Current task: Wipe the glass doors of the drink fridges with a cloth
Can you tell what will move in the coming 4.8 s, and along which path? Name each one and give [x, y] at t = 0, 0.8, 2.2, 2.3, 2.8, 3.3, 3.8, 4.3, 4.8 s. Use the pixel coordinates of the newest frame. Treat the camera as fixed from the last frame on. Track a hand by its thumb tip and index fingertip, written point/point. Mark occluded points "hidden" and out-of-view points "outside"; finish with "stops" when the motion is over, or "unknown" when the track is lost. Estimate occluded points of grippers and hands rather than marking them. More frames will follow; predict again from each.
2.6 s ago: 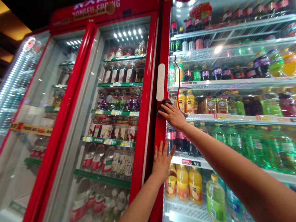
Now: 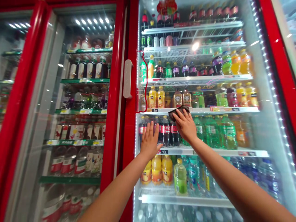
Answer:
dark brown cloth: [179, 113] [186, 118] [218, 123] [231, 122] [252, 123] [265, 125] [280, 126] [294, 127] outside
right hand: [175, 122]/[171, 115] [184, 128]/[179, 120] [214, 133]/[211, 123] [224, 129]/[224, 118] [243, 129]/[244, 119] [255, 131]/[258, 120] [272, 132]/[273, 120] [289, 131]/[291, 121] [292, 139]/[295, 128]

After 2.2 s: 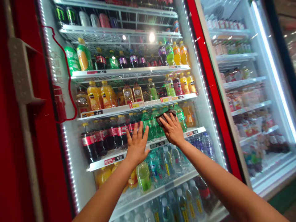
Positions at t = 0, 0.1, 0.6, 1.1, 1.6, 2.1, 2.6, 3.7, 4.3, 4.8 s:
dark brown cloth: [166, 117] [176, 114] [191, 112] [199, 111] [208, 109] [215, 108] [218, 113] [206, 127] [206, 123] [195, 123]
left hand: [150, 149]/[149, 126] [154, 149]/[154, 126] [168, 146]/[171, 124] [184, 141]/[187, 122] [187, 136]/[188, 122] [188, 135]/[189, 121] unknown
right hand: [164, 128]/[160, 119] [172, 121]/[170, 111] [186, 118]/[185, 109] [194, 117]/[195, 107] [204, 115]/[204, 106] [213, 112]/[214, 104] [216, 117]/[216, 109] [204, 134]/[199, 128] [202, 130]/[201, 120] [193, 133]/[189, 122]

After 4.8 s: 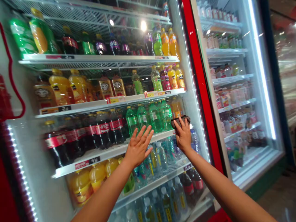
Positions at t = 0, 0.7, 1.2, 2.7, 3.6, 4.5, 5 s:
dark brown cloth: [180, 122] [161, 140] [152, 147] [115, 164] [84, 158] [42, 168] outside
left hand: [153, 148]/[155, 131] [138, 161]/[138, 141] [136, 164]/[134, 140] [95, 187]/[88, 159] [72, 201]/[59, 175] [36, 220]/outside outside
right hand: [177, 132]/[174, 121] [161, 151]/[153, 144] [154, 155]/[144, 152] [117, 176]/[102, 176] [84, 166]/[71, 160] [38, 182]/[20, 178] outside

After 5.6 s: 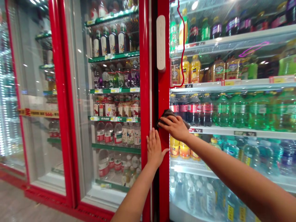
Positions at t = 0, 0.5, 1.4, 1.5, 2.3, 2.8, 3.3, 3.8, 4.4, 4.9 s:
dark brown cloth: [168, 118] [171, 120] [189, 120] [195, 126] [209, 120] [236, 123] [255, 127] [268, 133] [274, 140] [292, 142]
left hand: [167, 147]/[157, 131] [168, 151]/[159, 133] [177, 151]/[169, 131] [178, 150]/[170, 131] [192, 146]/[189, 125] [200, 146]/[201, 125] [211, 149]/[213, 125] [223, 151]/[225, 128] [235, 153]/[237, 130] [261, 155]/[269, 132]
right hand: [165, 128]/[159, 124] [169, 129]/[163, 126] [187, 135]/[179, 129] [193, 137]/[185, 129] [207, 132]/[201, 122] [228, 132]/[225, 121] [244, 135]/[244, 122] [255, 139]/[258, 126] [268, 146]/[268, 131] [288, 150]/[283, 134]

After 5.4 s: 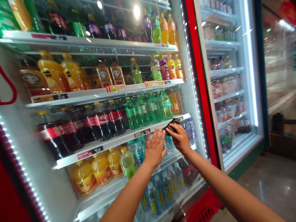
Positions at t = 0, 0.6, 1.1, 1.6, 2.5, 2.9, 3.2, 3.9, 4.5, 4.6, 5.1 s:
dark brown cloth: [173, 126] [185, 119] [192, 117] [200, 118] [204, 116] [204, 123] [207, 133] [204, 128] [198, 133] [196, 139] [192, 142]
left hand: [168, 149]/[165, 131] [173, 150]/[172, 130] [173, 148]/[172, 130] [173, 148]/[173, 130] [174, 148]/[173, 129] [174, 146]/[173, 129] stops
right hand: [173, 134]/[167, 128] [184, 127]/[181, 117] [191, 124]/[190, 113] [198, 121]/[197, 111] [202, 117]/[202, 109] [202, 124]/[203, 116] [204, 131]/[205, 122] [201, 130]/[203, 120] [197, 138]/[196, 126] [197, 144]/[195, 133] [193, 150]/[189, 138]

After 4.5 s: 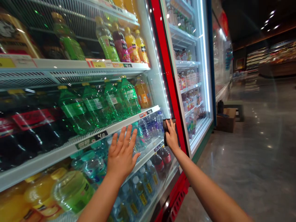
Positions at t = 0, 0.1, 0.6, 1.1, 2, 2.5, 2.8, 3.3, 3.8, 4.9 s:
dark brown cloth: [168, 128] [166, 135] [162, 139] [159, 151] [136, 170] [133, 172] [133, 190] [109, 213] [91, 221] outside
right hand: [167, 133]/[165, 121] [167, 140]/[165, 129] [164, 148]/[159, 136] [158, 160]/[159, 148] [132, 184]/[135, 169] [129, 188]/[131, 174] [140, 199]/[130, 201] [122, 221]/outside outside outside

